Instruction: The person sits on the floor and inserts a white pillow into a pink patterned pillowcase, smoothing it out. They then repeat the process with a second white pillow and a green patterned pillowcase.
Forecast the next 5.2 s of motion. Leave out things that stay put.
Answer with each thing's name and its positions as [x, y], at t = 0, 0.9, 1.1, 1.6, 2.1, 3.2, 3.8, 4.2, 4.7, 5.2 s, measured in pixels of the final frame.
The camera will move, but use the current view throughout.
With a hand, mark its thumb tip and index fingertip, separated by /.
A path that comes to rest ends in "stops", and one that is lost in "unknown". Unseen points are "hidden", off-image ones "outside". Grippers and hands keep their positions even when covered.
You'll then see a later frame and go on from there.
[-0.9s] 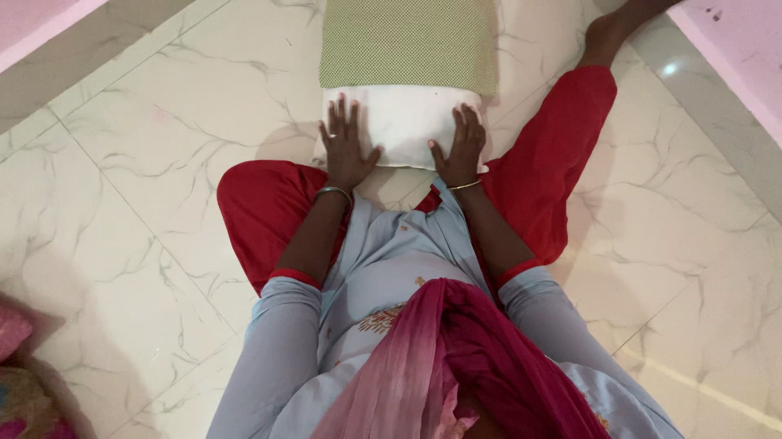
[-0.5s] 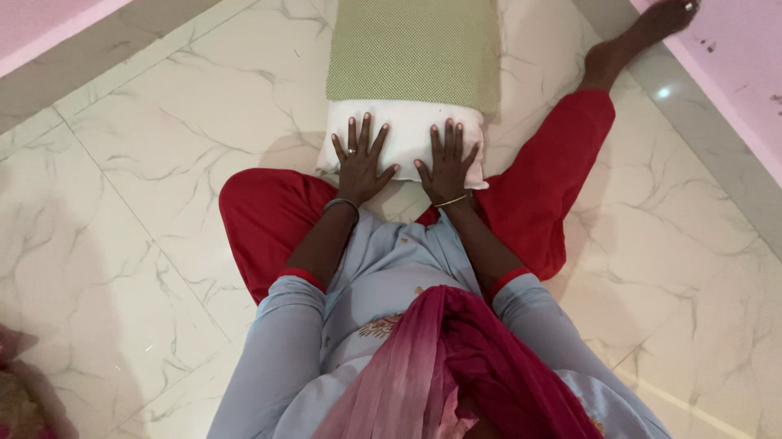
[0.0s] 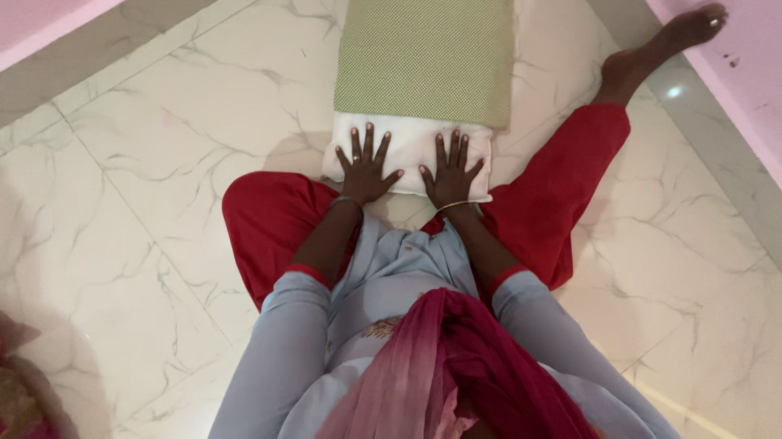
white pillow: [420, 85] [412, 96] [412, 90] [407, 87] [404, 85] [407, 84] [407, 82] [410, 86] stops
left hand: [403, 172]/[387, 132] [395, 176]/[380, 134] [392, 176]/[377, 135] [388, 182]/[374, 135] [359, 169]/[390, 145] [381, 167]/[387, 156] [381, 178]/[388, 162] [376, 185]/[389, 166] [382, 192]/[393, 170] [343, 128]/[329, 124]
right hand: [421, 165]/[441, 135] [422, 166]/[441, 138] [422, 166]/[440, 139] [417, 168]/[441, 137] [428, 178]/[414, 144] [407, 181]/[420, 171] [409, 181]/[421, 173] [410, 184]/[421, 173] [417, 190]/[423, 174] [472, 161]/[481, 150]

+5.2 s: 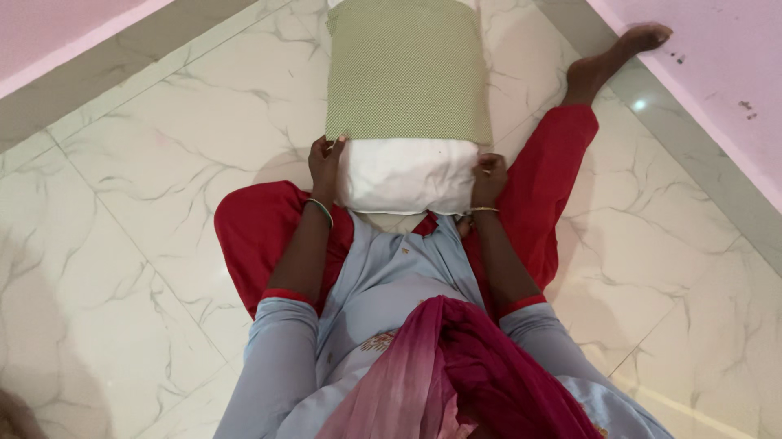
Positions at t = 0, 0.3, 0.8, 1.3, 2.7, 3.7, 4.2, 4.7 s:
white pillow: [406, 98] [406, 98] [406, 98] [409, 101] [406, 115] [406, 125] stops
green patterned pillowcase: [407, 71] [408, 74] [410, 77] [409, 78] [401, 115] [404, 132] [406, 101] [413, 57]
left hand: [343, 141]/[328, 138] [332, 123]/[327, 129] [338, 141]/[321, 138] [374, 174]/[348, 163] [336, 169]/[324, 162] [346, 203]/[323, 174] [330, 146]/[349, 114] [345, 123]/[328, 83]
right hand: [471, 166]/[479, 155] [493, 149]/[501, 138] [491, 146]/[496, 139] [406, 187]/[449, 167] [473, 170]/[485, 154] [464, 205]/[470, 192] [490, 126]/[483, 117] [514, 113]/[520, 93]

